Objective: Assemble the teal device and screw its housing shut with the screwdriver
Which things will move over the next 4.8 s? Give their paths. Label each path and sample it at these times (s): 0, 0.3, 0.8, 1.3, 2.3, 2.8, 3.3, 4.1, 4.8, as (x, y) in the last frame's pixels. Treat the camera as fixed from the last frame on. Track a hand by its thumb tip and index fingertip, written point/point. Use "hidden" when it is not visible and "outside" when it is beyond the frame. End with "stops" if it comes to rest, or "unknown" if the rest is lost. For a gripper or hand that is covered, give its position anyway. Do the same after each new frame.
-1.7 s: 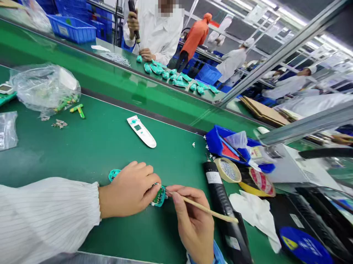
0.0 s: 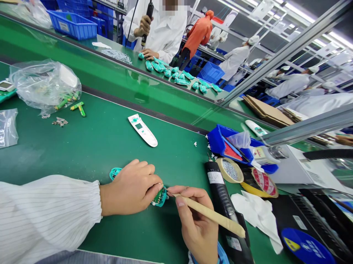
teal device housing with circuit board: (159, 196) (159, 196) (158, 197) (157, 201) (158, 202) (158, 205) (156, 203) (156, 199) (156, 200)
thin tool with beige handle: (208, 213) (207, 212) (204, 203) (211, 214) (209, 228) (204, 233) (207, 228) (210, 226) (205, 217)
left hand: (160, 184)/(159, 189) (160, 183)/(159, 189) (160, 183)/(160, 189) (160, 190)/(157, 193) (159, 191)/(158, 194) (160, 192)/(157, 194) (159, 194)/(160, 196) (159, 187)/(158, 191) (159, 187)/(158, 191)
right hand: (180, 196)/(181, 195) (179, 197)/(179, 197) (176, 190)/(175, 190) (183, 200)/(182, 196) (178, 210)/(175, 210) (177, 212)/(172, 213) (177, 210)/(174, 209) (180, 208)/(180, 205) (175, 203)/(179, 199)

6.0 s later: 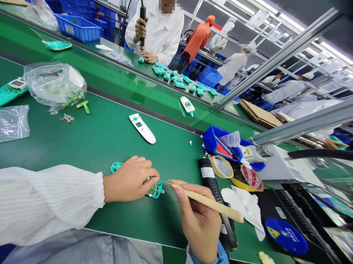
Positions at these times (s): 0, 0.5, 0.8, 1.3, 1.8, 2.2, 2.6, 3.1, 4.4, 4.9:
teal device housing with circuit board: (152, 188) (153, 188) (153, 187) (149, 185) (142, 183) (142, 182) (143, 184) (144, 185) (133, 175) (133, 175)
thin tool with beige handle: (206, 201) (195, 197) (195, 197) (199, 192) (164, 177) (181, 176) (203, 176) (203, 170) hidden (168, 155)
flat clear zip bag of small white parts: (13, 123) (13, 123) (13, 123) (13, 123) (13, 123) (13, 123) (13, 123) (13, 123) (13, 123) outside
left hand: (157, 178)/(156, 182) (156, 180)/(157, 181) (155, 181)/(156, 182) (154, 185)/(157, 179) (149, 196)/(146, 176) (149, 197)/(147, 176) (150, 197)/(149, 179) (151, 196)/(150, 181) outside outside
right hand: (176, 190)/(179, 187) (170, 188)/(172, 186) (169, 189)/(171, 186) (179, 185)/(178, 184) (157, 178)/(151, 177) (168, 171)/(163, 170) (191, 176)/(188, 172) (201, 160)/(204, 155) unknown

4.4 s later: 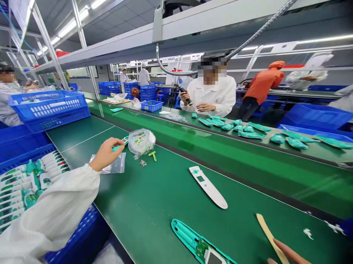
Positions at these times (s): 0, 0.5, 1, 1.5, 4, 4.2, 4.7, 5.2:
flat clear zip bag of small white parts: (113, 164) (111, 162) (118, 174) (120, 175) (108, 174) (112, 173) stops
left hand: (124, 145)/(124, 145) (108, 173)/(106, 155) (110, 184)/(112, 164) (111, 185)/(113, 165) (111, 187)/(115, 168) (113, 186)/(116, 165) (113, 187)/(115, 163) unknown

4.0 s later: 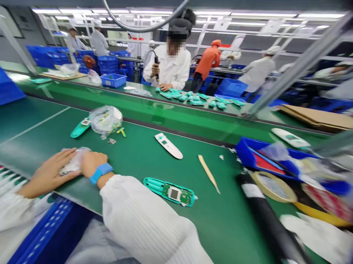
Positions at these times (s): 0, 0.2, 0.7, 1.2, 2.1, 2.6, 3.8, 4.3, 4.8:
teal device housing with circuit board: (170, 192) (170, 192) (170, 192) (170, 192) (170, 192) (170, 192) (170, 192) (178, 197) (177, 196)
flat clear zip bag of small white parts: (74, 161) (78, 159) (80, 158) (81, 158) (80, 159) (82, 157) (73, 153) stops
right hand: (78, 161)/(85, 161) (78, 158)/(86, 156) (78, 157)/(84, 155) (79, 157)/(82, 153) (78, 160)/(82, 160) (76, 161)/(80, 160) (226, 200)/(219, 188) (238, 193)/(228, 185) (227, 189)/(221, 181)

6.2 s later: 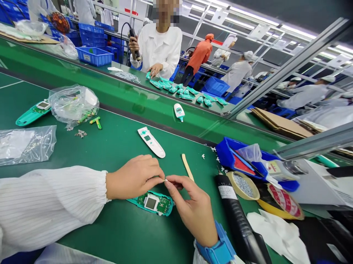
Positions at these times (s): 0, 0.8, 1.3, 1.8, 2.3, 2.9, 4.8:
teal device housing with circuit board: (150, 202) (154, 200) (154, 201) (153, 200) (153, 200) (159, 204) (151, 205)
tiny white plastic part: (166, 179) (163, 191) (161, 191) (162, 191) (163, 191) (166, 194) (165, 194)
left hand: (164, 177)/(163, 180) (155, 213)/(159, 193) (154, 213)/(157, 194) (154, 212)/(157, 194) (154, 214)/(157, 195) (162, 190)/(160, 197) (164, 193)/(165, 197)
right hand: (168, 182)/(166, 179) (168, 197)/(165, 194) (166, 192)/(165, 195) (166, 192)/(164, 196) (168, 192)/(166, 196) (168, 196)/(166, 193) (169, 194)/(162, 196)

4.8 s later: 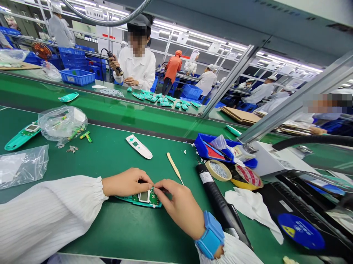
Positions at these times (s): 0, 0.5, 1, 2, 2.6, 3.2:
teal device housing with circuit board: (142, 197) (146, 197) (151, 197) (147, 197) (150, 198) (150, 198)
thin tool with beige handle: (175, 168) (175, 168) (175, 168) (192, 165) (193, 193) (191, 192)

